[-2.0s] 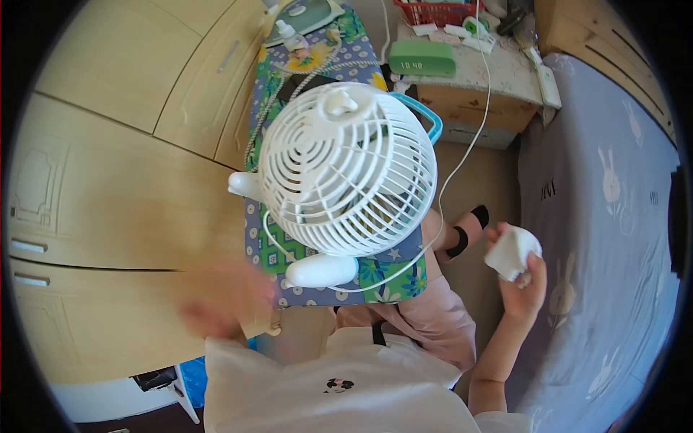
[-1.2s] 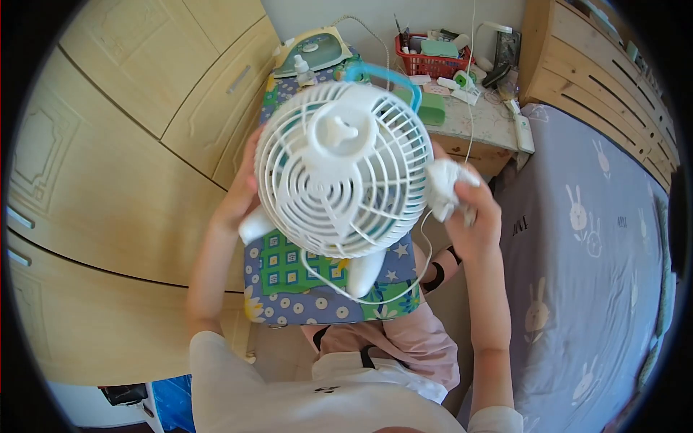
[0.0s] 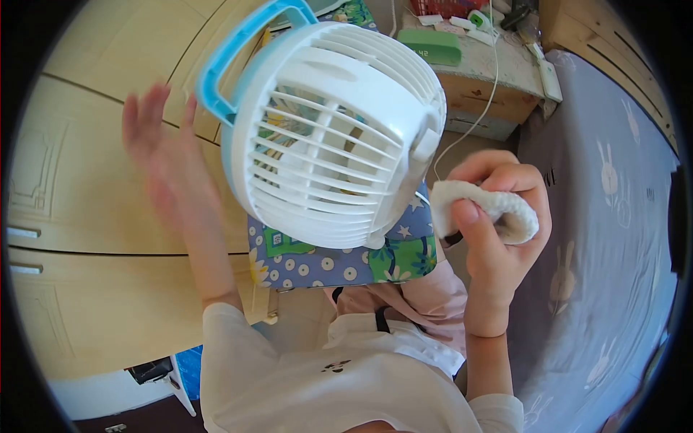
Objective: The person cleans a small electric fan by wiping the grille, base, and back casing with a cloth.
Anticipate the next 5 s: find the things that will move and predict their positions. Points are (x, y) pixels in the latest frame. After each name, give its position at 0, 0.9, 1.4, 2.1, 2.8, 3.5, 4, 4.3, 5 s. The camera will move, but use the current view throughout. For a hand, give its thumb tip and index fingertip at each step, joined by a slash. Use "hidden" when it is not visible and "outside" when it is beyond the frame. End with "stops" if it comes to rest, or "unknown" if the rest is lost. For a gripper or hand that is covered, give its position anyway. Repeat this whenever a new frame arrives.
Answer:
white fan with blue handle: (334, 134) (300, 136) (282, 138) (340, 126) (362, 138) (344, 135) (334, 135) (344, 133) (359, 129)
white cleaning cloth: (484, 209) (460, 224) (340, 196) (419, 226) (464, 218) (445, 205) (446, 180) (444, 176) (445, 163)
left hand: (146, 161)/(136, 94) (168, 89)/(267, 14) (179, 87)/(275, 24) (209, 83)/(260, 11) (200, 80)/(251, 8) (210, 97)/(243, 16) (237, 102)/(249, 27) (238, 92)/(244, 23) (228, 87)/(236, 15)
right hand: (445, 210)/(475, 179) (415, 204)/(426, 189) (316, 181)/(280, 133) (386, 192)/(389, 142) (444, 227)/(458, 192) (409, 211)/(428, 205) (414, 183)/(428, 180) (412, 176)/(429, 165) (420, 172)/(418, 159)

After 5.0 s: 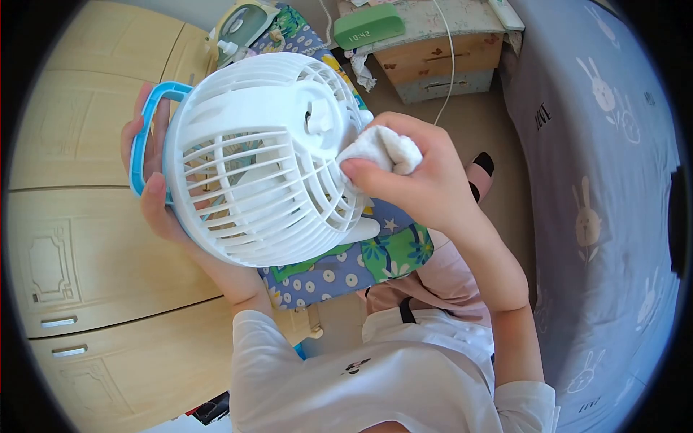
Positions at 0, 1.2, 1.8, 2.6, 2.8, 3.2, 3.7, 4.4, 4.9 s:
white fan with blue handle: (266, 159) (262, 151) (263, 153) (258, 149) (258, 149) (256, 150) (257, 154) (263, 153) (263, 153)
white cleaning cloth: (381, 150) (375, 152) (356, 151) (364, 169) (366, 149) (364, 132) (362, 165) (374, 208) (374, 216)
left hand: (146, 178)/(136, 108) (150, 166)/(138, 104) stops
right hand: (350, 172)/(354, 156) (345, 173)/(349, 150) (370, 180)/(372, 161) (337, 181)/(336, 146) (339, 173)/(338, 145) (339, 158)/(336, 140) (349, 184)/(340, 163) (355, 208)/(351, 188) (359, 218)/(349, 196)

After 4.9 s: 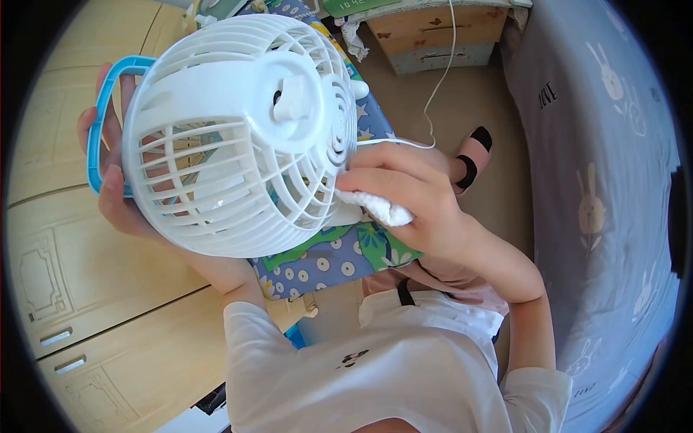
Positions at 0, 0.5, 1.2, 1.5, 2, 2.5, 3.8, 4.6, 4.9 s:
white fan with blue handle: (239, 136) (234, 136) (234, 136) (234, 136) (221, 141) (206, 150) (197, 161) (197, 162) (201, 158)
white cleaning cloth: (375, 206) (430, 175) (380, 194) (375, 204) (383, 166) (364, 190) (352, 179) (378, 198) (362, 204)
right hand: (357, 207)/(344, 183) (409, 188)/(400, 161) (357, 211)/(351, 184) (375, 199)/(361, 181) (350, 184)/(353, 140) (346, 191)/(333, 166) (313, 181)/(314, 151) (345, 203)/(358, 177) (334, 203)/(340, 191)

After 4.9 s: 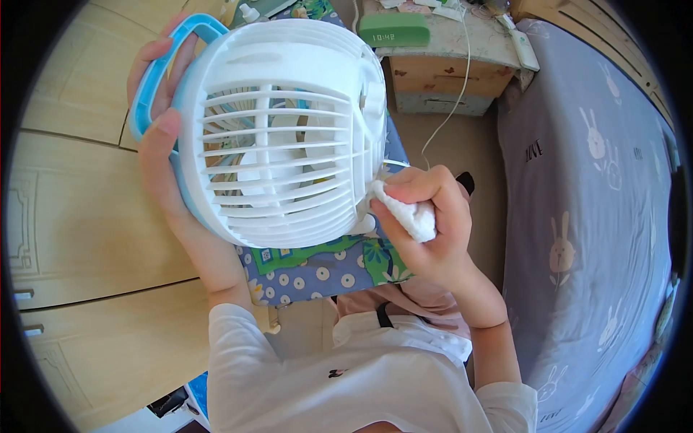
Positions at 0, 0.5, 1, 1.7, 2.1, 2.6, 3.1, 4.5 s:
white fan with blue handle: (279, 133) (279, 140) (278, 135) (268, 138) (264, 139) (274, 137) (284, 133) (277, 129)
white cleaning cloth: (405, 212) (403, 210) (402, 231) (431, 183) (405, 169) (437, 185) (395, 227) (395, 210)
right hand: (375, 209)/(393, 198) (403, 215)/(412, 199) (364, 222)/(387, 213) (389, 194)/(406, 186) (361, 169)/(386, 165) (401, 197)/(414, 177) (371, 226)/(381, 209) (398, 222)/(395, 205)

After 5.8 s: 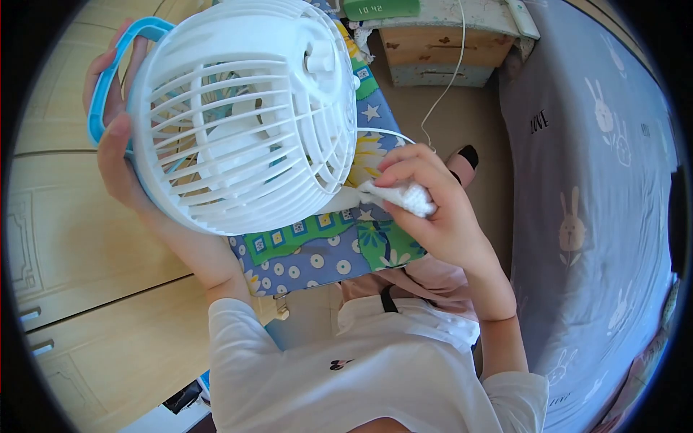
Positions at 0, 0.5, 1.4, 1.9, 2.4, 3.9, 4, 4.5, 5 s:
white fan with blue handle: (241, 116) (243, 118) (242, 123) (255, 115) hidden (257, 110) (255, 111) stops
white cleaning cloth: (401, 197) (414, 186) (395, 196) (377, 196) (379, 195) (379, 171) (378, 171) (379, 178) (375, 195)
right hand: (389, 203)/(384, 182) (388, 206)/(402, 160) (384, 201)/(384, 179) (361, 204)/(362, 177) (359, 194)/(356, 177) (364, 166)/(369, 153) (361, 169)/(368, 155) (359, 169)/(363, 159) (357, 181)/(353, 174)

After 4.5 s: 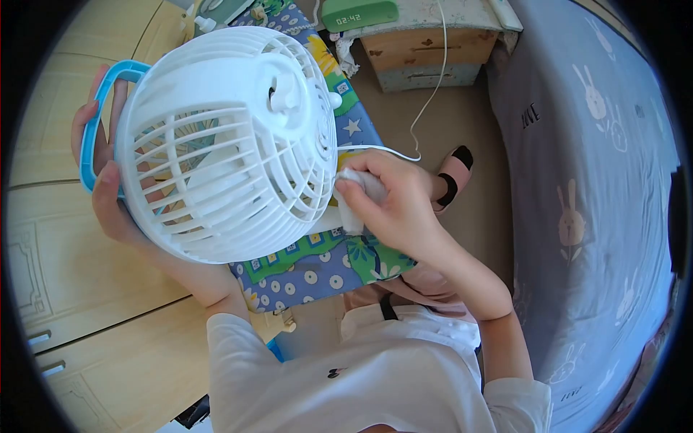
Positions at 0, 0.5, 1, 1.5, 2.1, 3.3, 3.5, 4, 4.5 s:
white fan with blue handle: (225, 145) (226, 146) (218, 150) (196, 159) (199, 159) (203, 172) (205, 172) (219, 176) (222, 175)
white cleaning cloth: (360, 195) (356, 213) (380, 201) (312, 173) (297, 173) (332, 175) (334, 175) (332, 177) (349, 196)
left hand: (104, 161)/(95, 94) (103, 157)/(96, 93) (92, 175)/(84, 120) (102, 194)/(94, 157) (110, 189)/(99, 159) (100, 217)/(95, 172) (104, 227)/(91, 186) (89, 208)/(80, 179) (88, 201)/(84, 169)
right hand: (338, 188)/(342, 177) (336, 200)/(333, 193) (368, 190)/(360, 182) (298, 176)/(300, 156) (287, 177)/(290, 158) (312, 185)/(309, 162) (317, 186)/(313, 164) (314, 189)/(308, 167) (325, 204)/(322, 186)

